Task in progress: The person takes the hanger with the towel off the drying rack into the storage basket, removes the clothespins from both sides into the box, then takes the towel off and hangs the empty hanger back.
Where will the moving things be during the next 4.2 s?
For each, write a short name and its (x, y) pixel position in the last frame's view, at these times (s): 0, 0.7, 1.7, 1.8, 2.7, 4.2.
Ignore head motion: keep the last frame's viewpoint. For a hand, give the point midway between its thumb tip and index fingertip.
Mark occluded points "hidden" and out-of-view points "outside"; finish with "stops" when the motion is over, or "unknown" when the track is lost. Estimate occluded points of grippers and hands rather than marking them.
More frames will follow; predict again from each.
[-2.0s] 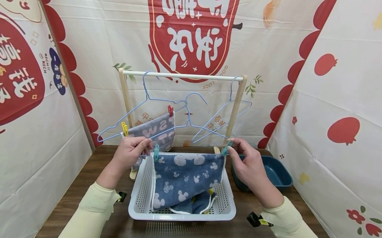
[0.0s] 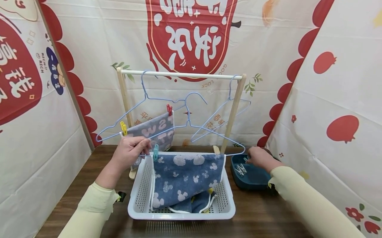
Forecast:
teal clothespin: (247, 159) hidden hidden hidden (246, 168) (246, 168)

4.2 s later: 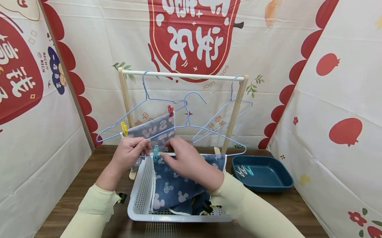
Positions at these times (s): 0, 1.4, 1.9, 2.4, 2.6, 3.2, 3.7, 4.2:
teal clothespin: (156, 154) (156, 157) (156, 157) (155, 154) (156, 151) (161, 144) (166, 144) (180, 143)
right hand: (169, 152) (161, 151) (161, 150) (162, 148) (163, 146) (165, 145) (170, 146) (184, 144)

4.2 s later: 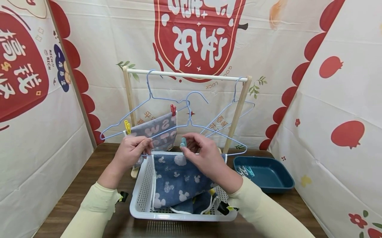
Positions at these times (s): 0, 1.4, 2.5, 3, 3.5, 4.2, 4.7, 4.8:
teal clothespin: (183, 142) (242, 127) (254, 149) (256, 160) hidden hidden (256, 171) (256, 171)
right hand: (188, 144) (244, 128) (260, 150) (263, 159) (266, 167) (262, 169) (263, 164) (262, 162)

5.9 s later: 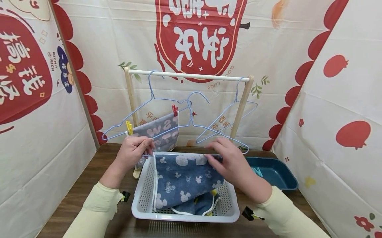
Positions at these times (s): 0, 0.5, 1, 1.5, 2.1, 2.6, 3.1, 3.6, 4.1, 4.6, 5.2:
blue Mickey-pattern towel: (188, 178) (188, 178) (188, 178) (188, 177) (185, 172) (183, 167) (187, 162) (190, 160) (191, 158) (196, 152) (202, 150)
right hand: (211, 153) (199, 159) (199, 158) (198, 157) (199, 151) (200, 147) (202, 141) (206, 134) (210, 129) (219, 122) (228, 117)

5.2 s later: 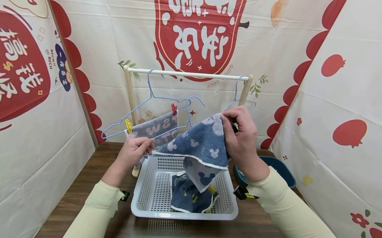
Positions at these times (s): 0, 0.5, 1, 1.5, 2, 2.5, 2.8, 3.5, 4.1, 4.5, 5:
blue Mickey-pattern towel: (202, 149) (209, 160) (207, 166) (212, 169) (192, 173) (180, 174) (172, 185) (169, 191) (170, 191) (174, 192) (174, 192)
right hand: (228, 116) (234, 115) (231, 125) (236, 128) (205, 136) (182, 149) (171, 165) (171, 202) (172, 198) (194, 183) (227, 170)

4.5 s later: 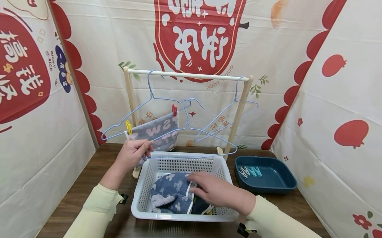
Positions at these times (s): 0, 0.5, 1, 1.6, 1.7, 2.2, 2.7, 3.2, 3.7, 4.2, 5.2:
light blue wire hanger: (187, 128) (189, 128) (187, 128) (179, 122) (176, 120) (159, 107) (166, 91) (191, 84) (200, 91) (202, 98) (202, 101)
left hand: (157, 148) (158, 148) (157, 149) (148, 146) (146, 145) (132, 136) (140, 125) (163, 115) (174, 118) (179, 121) (179, 131)
right hand: (194, 184) (227, 171) stops

